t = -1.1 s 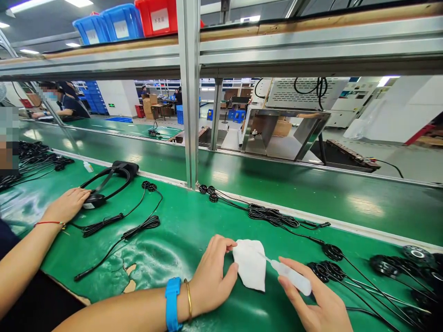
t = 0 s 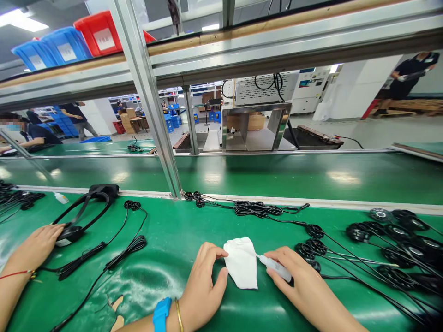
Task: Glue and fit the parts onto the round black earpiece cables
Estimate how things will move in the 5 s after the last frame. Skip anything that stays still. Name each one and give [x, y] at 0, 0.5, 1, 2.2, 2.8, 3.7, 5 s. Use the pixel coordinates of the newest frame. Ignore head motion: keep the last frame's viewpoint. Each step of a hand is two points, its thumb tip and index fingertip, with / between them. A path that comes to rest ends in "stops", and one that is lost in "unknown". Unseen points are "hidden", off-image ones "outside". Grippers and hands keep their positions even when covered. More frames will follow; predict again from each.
small white glue bottle: [277, 267] [275, 261] [269, 264] [277, 255] stops
long metal tweezers: [360, 261] [360, 261] [360, 261] [342, 249] [282, 233] [277, 231] [277, 231]
round black earpiece with cable: [200, 203] [200, 203] [200, 203] [200, 203] [200, 203] [206, 210] [192, 218]
left hand: [224, 269]/[228, 260] [227, 276]/[238, 268] [226, 276]/[235, 268] [222, 260]/[223, 254] [200, 231]/[203, 224] [210, 216]/[207, 205] [196, 221]/[192, 214]
right hand: [271, 268]/[265, 259] [276, 264]/[268, 250] [273, 266]/[264, 256] [361, 253]/[361, 251] [297, 236]/[292, 234] [264, 219]/[254, 208] [256, 195]/[252, 190]

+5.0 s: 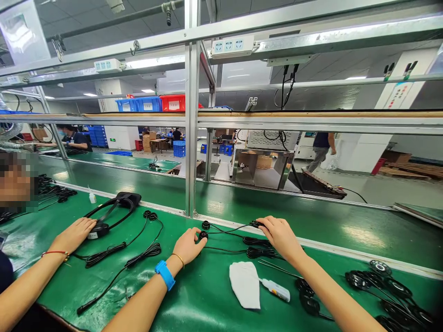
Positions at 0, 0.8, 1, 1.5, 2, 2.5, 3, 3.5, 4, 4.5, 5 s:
round black earpiece with cable: [201, 237] [223, 266] [229, 291] [228, 290] [229, 291] [226, 288] [233, 292] [239, 283] [245, 287] [251, 290] [254, 293]
left hand: [204, 240]/[201, 234] [222, 278]/[230, 264] [227, 301]/[240, 291] [227, 303]/[238, 294] [228, 303]/[239, 296] [228, 299]/[232, 295] [233, 314]/[238, 296] [243, 312]/[242, 289] [248, 319]/[248, 293] [248, 309]/[252, 294] [249, 307]/[256, 295]
right hand: [261, 225]/[258, 221] outside/[329, 331] outside [395, 326]/[392, 327] [402, 314]/[403, 315] outside/[272, 315] outside/[262, 326] [269, 308]/[261, 297] [269, 312]/[261, 299] [269, 319]/[264, 312] [270, 318]/[269, 320]

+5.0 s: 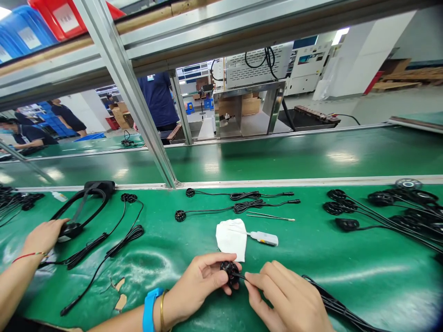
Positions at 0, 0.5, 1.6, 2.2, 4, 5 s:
left hand: [230, 275]/[238, 257] [231, 274]/[236, 256] [228, 282]/[236, 262] [233, 282]/[238, 260] [230, 278]/[233, 254] [230, 284]/[231, 264]
right hand: [253, 280]/[252, 283] [248, 282]/[248, 288] [242, 283]/[241, 287] [243, 280]/[241, 279] [244, 276]/[242, 279] [240, 280]/[238, 280]

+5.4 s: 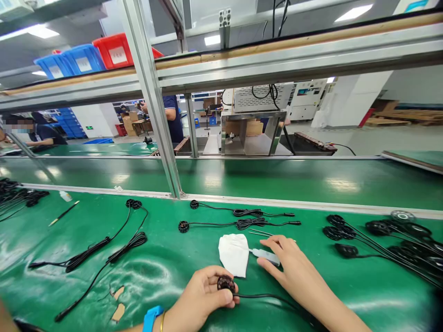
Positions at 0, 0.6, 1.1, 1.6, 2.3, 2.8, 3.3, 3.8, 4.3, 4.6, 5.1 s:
small white glue bottle: [267, 256] [270, 249] [270, 254] [273, 258] [282, 261] [288, 283] [283, 289] [284, 254] [267, 259] [262, 257] [262, 257]
left hand: [234, 296]/[233, 281] [236, 295]/[232, 280] [233, 289]/[229, 274] [234, 287]/[229, 274] [235, 287]/[229, 273] [233, 286]/[228, 274] [234, 287]/[229, 275] [233, 284]/[229, 275] [235, 288]/[229, 276] stops
right hand: [261, 258]/[260, 247] [260, 250]/[262, 244] [261, 255]/[261, 246] [265, 261]/[264, 246] [272, 263]/[274, 255] [276, 285]/[275, 275] [271, 291]/[268, 276] [273, 257]/[275, 248] [262, 260]/[263, 254] [258, 272]/[257, 260] [248, 296]/[241, 295]

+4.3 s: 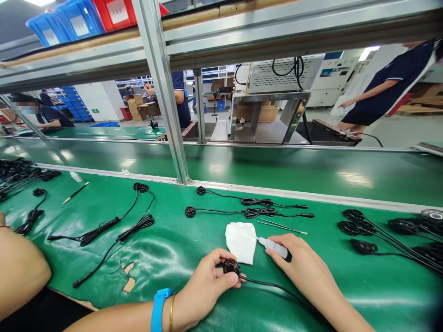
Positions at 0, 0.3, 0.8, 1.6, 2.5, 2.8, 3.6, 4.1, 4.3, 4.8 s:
long metal tweezers: [282, 227] [282, 227] [282, 227] [282, 227] [279, 225] [298, 236] [255, 274] [249, 270] [266, 269] [255, 264]
left hand: [243, 274]/[236, 262] [243, 275]/[237, 263] [244, 276]/[241, 263] [233, 289]/[242, 273] [241, 284]/[240, 263] [237, 281]/[240, 267] [239, 281]/[242, 273] [240, 285]/[244, 275] [238, 281]/[242, 273] [238, 287]/[245, 276]
right hand: [269, 248]/[270, 242] [268, 261]/[267, 249] [256, 282]/[248, 281] [250, 288]/[248, 290] [294, 229]/[290, 230] [286, 245]/[288, 243] [246, 275]/[243, 274] [242, 271]/[238, 273] [249, 266]/[247, 269] [243, 267]/[241, 271]

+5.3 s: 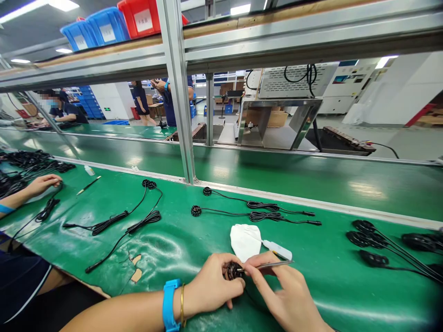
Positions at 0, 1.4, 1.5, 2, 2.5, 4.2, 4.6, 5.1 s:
long metal tweezers: [267, 266] [301, 246] [295, 236] [310, 253] stops
round black earpiece with cable: [235, 271] [236, 274] [236, 275] [233, 271] [236, 265] hidden [227, 297] [227, 297]
round black earpiece with cable: [196, 210] [196, 210] [196, 210] [196, 210] [196, 210] [195, 205] [233, 247] [233, 249]
left hand: [244, 286]/[249, 277] [241, 292]/[247, 272] [241, 292]/[247, 272] [239, 286]/[244, 269] [243, 277]/[243, 256] [197, 211]/[198, 199] [230, 261]/[235, 241] [239, 262]/[241, 242]
right hand: [252, 266]/[250, 267] [282, 250]/[282, 244] [288, 244]/[291, 244] [273, 257]/[272, 256] [258, 276]/[258, 283] unknown

